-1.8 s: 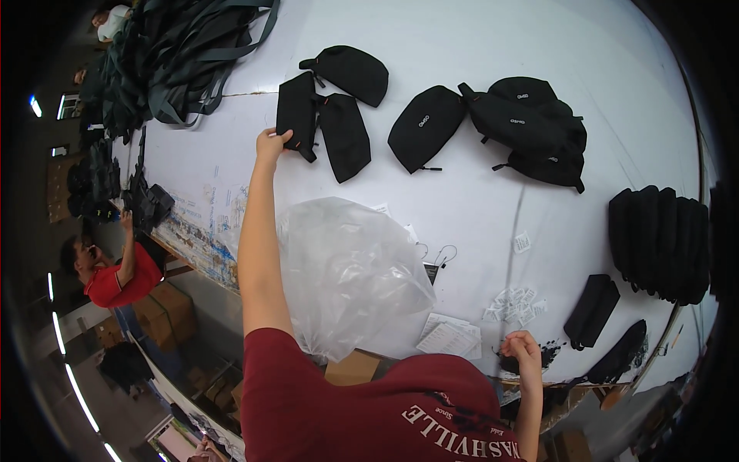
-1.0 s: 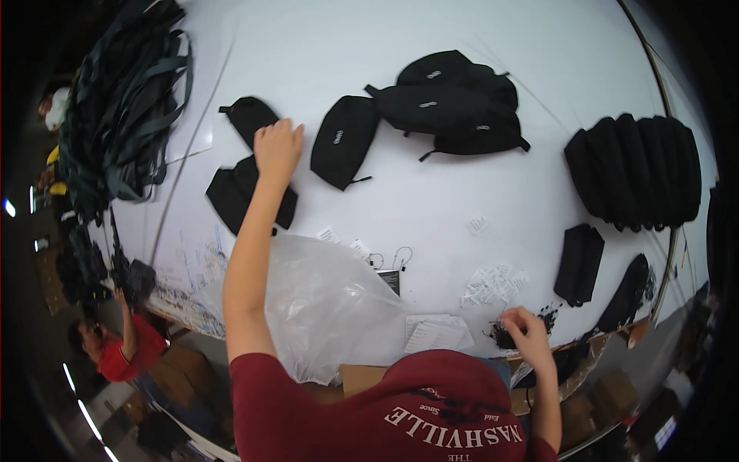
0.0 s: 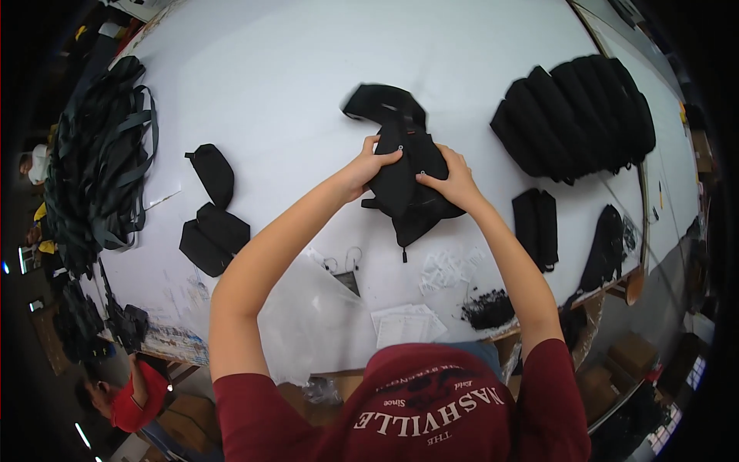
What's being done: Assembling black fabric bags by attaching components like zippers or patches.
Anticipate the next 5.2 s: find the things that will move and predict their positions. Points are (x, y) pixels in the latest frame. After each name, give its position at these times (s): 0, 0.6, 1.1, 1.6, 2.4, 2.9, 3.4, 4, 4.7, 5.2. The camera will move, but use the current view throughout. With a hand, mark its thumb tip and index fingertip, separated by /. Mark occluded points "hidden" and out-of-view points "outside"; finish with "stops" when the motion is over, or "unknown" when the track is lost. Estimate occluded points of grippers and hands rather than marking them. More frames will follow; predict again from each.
black OSMO zip pouch: (390, 173) (370, 188) stops
black OSMO zip pouch: (423, 202) (436, 216) (436, 216) (436, 216) (436, 216) (436, 216) (436, 216) (446, 235) (472, 273) (484, 298)
black OSMO zip pouch: (418, 150) (424, 178) stops
black OSMO zip pouch: (436, 173) (467, 163) stops
black and white hang tag: hidden (397, 327) (387, 314) (383, 325) (515, 387) (513, 380) (507, 317) (521, 302) (489, 316) (492, 340)
black tag string: hidden hidden (451, 293) (514, 307) (526, 358) (517, 343) (513, 318) (529, 292) (477, 301) (485, 317)
left hand: (397, 151)/(376, 135) (402, 276)/(384, 250) (383, 306)/(358, 296) (382, 309)/(371, 301) (506, 365)/(502, 362) (505, 354)/(505, 348) (466, 260)/(458, 255) (452, 240)/(457, 223) (469, 305)/(467, 295) (470, 319)/(466, 313)
right hand: (416, 174)/(431, 143) (493, 283)/(494, 280) (449, 287)/(453, 284) (512, 311)/(513, 305) (524, 361)/(535, 355) (521, 350)/(524, 344) (510, 316)/(508, 317) (526, 298)/(525, 300) (489, 309)/(488, 304) (499, 319)/(500, 311)

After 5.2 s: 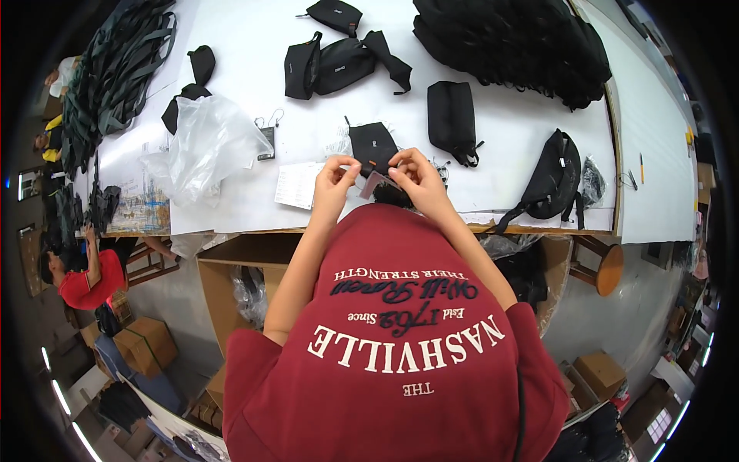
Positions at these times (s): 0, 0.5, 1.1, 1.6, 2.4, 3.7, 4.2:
black OSMO zip pouch: (373, 147) (386, 167) (389, 176) (394, 189) (395, 194) (436, 161) (421, 177)
black and white hang tag: (374, 185) (384, 195) (390, 197) (393, 197) (398, 200) hidden hidden
black tag string: (375, 171) (396, 179) (392, 169) (396, 168) (393, 170) hidden hidden
left hand: (359, 169)/(358, 166) (381, 175)/(383, 176) (379, 173)/(383, 179) (391, 174)/(394, 170) (393, 176)/(400, 175) (426, 165)/(423, 159) (400, 179)/(407, 173)
right hand: (390, 173)/(392, 168) (415, 176)/(414, 167) (406, 174)/(413, 168) (408, 166)/(401, 170) (405, 171)/(400, 176) (477, 179)/(485, 172) (469, 196)/(452, 178)

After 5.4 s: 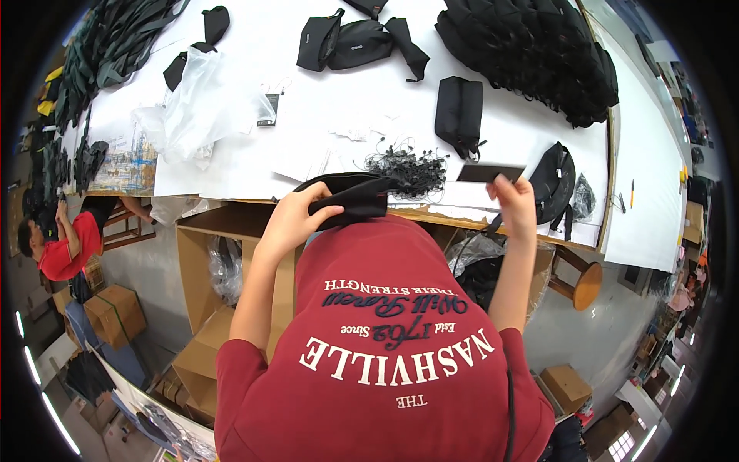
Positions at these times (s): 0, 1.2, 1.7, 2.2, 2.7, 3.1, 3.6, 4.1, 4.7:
black OSMO zip pouch: (346, 196) (383, 182) (384, 181) (406, 160) (396, 156) (391, 135) (382, 126) (391, 160) (396, 177)
black and white hang tag: (490, 173) (423, 168) hidden hidden hidden hidden hidden hidden hidden
small white desiccant packet: hidden hidden (358, 111) (325, 109) (330, 94) (404, 134) hidden hidden hidden
left hand: (341, 209)/(326, 204) (375, 206)/(370, 193) (363, 114)/(362, 110) (327, 116)/(319, 116) (347, 102)/(336, 97) (364, 113)/(328, 74) (385, 130)/(385, 111) (369, 119)/(379, 105) (376, 139)/(381, 128)
right hand: (497, 176)/(491, 174) (439, 169)/(447, 156) (407, 196)/(416, 184) (428, 189)/(437, 184) (422, 179)/(427, 172) (419, 167)/(426, 159) (409, 161)/(423, 127) (420, 168)/(416, 143) (419, 176)/(419, 154)

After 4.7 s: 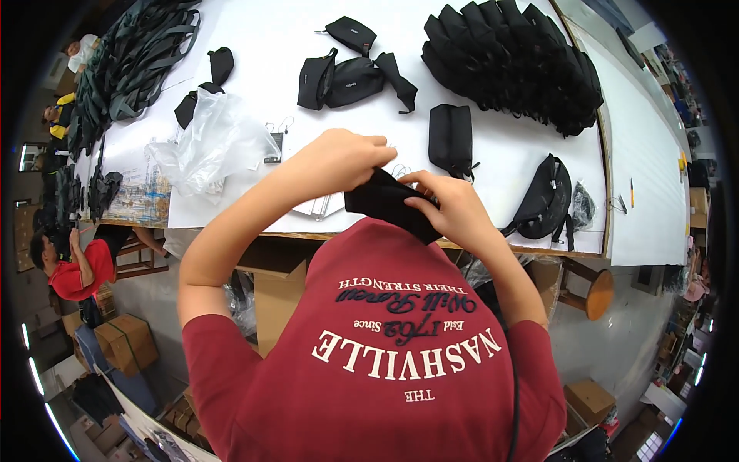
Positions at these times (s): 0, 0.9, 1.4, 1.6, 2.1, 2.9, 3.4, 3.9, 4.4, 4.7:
black OSMO zip pouch: (390, 203) (382, 168) (376, 168) (351, 148) (337, 144) (373, 148) (390, 202) (397, 256) (393, 276) (392, 277)
left hand: (371, 170)/(374, 160) (383, 118)/(382, 111) (383, 105)/(382, 97) (335, 70)/(352, 72) (321, 67)/(328, 68) (332, 132)/(353, 132) (356, 208)/(351, 182) (345, 282)/(347, 262) (351, 267)/(342, 255) (343, 267)/(335, 262)
right hand: (412, 201)/(410, 181) (408, 113)/(413, 101) (414, 106)/(413, 101) (394, 165)/(392, 158) (378, 203)/(376, 197) (410, 181)/(385, 157) (432, 201)/(437, 179) (451, 287)/(453, 268) (456, 273)/(458, 261) (449, 268)/(457, 263)

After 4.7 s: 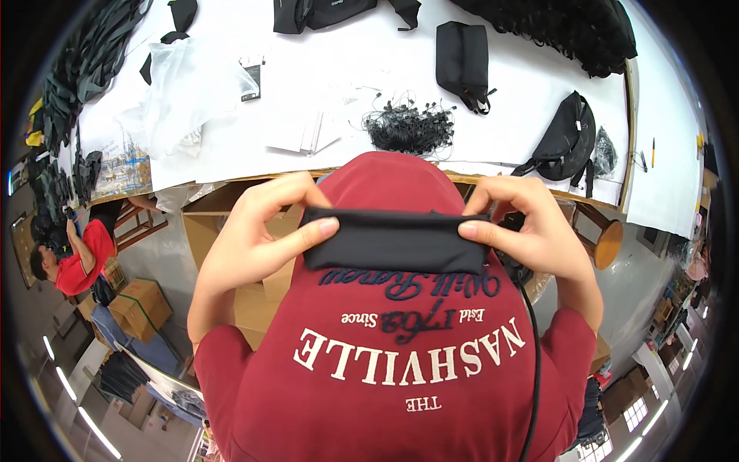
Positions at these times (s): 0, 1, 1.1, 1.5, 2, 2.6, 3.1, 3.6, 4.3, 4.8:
black OSMO zip pouch: (395, 240) (414, 197) (408, 214) (412, 207) (408, 220) (401, 224) (392, 232) (383, 223) (395, 161) (500, 83)
left hand: (332, 232)/(322, 224) (367, 292)/(381, 221) (347, 235)/(351, 173) (343, 277)/(367, 183) (386, 218)/(418, 138) (336, 147)/(365, 63) (333, 249)/(363, 195) (329, 168)/(320, 109) (338, 151)/(348, 137) (289, 130)/(277, 108)
right hand: (467, 229)/(476, 221) (455, 229)/(466, 241) (455, 236)/(464, 248) (463, 240)/(475, 253) (453, 256)/(462, 265) (456, 265)/(464, 267) (453, 244)/(452, 236) (453, 250)/(454, 252) (452, 153)/(451, 141) (532, 103)/(533, 100)

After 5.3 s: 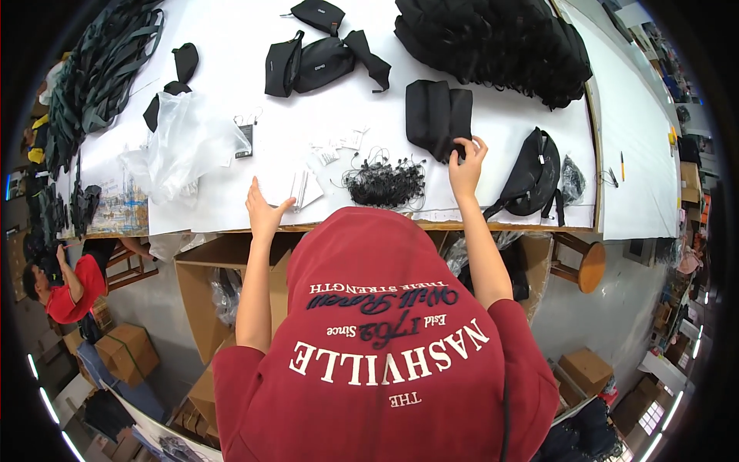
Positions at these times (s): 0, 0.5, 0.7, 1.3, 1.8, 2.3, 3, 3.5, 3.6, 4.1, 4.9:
black OSMO zip pouch: (368, 59) (368, 59) (368, 59) (368, 59) (368, 59) (368, 59) (368, 59) (367, 100) (367, 104) (359, 109) (366, 138)
black and white hang tag: (281, 191) (248, 187) (245, 199) (329, 180) (348, 190) (355, 203) (376, 163) (398, 147) (398, 151) (399, 158) (367, 173)
black tag string: hidden hidden (372, 156) (363, 164) (374, 157) (361, 181) (384, 141) (410, 155) (405, 158) (409, 161) (358, 166)
left hand: (295, 200)/(253, 178) (261, 198)/(227, 188) (260, 206)/(231, 195) (338, 193)/(326, 166) (352, 199)/(354, 176) (352, 182)/(359, 182) (382, 99)/(378, 101) (353, 90)/(359, 79) (358, 84)/(365, 67) (395, 135)/(401, 125) (348, 168)/(347, 165)
right hand: (456, 151)/(458, 141) (375, 153)/(375, 147) (378, 153)/(376, 148) (368, 173)/(371, 169) (378, 173)/(384, 168) (369, 188)/(370, 182) (390, 147)/(391, 153) (404, 156)/(406, 160) (400, 160)/(402, 164) (403, 164)/(405, 168) (367, 174)/(369, 171)

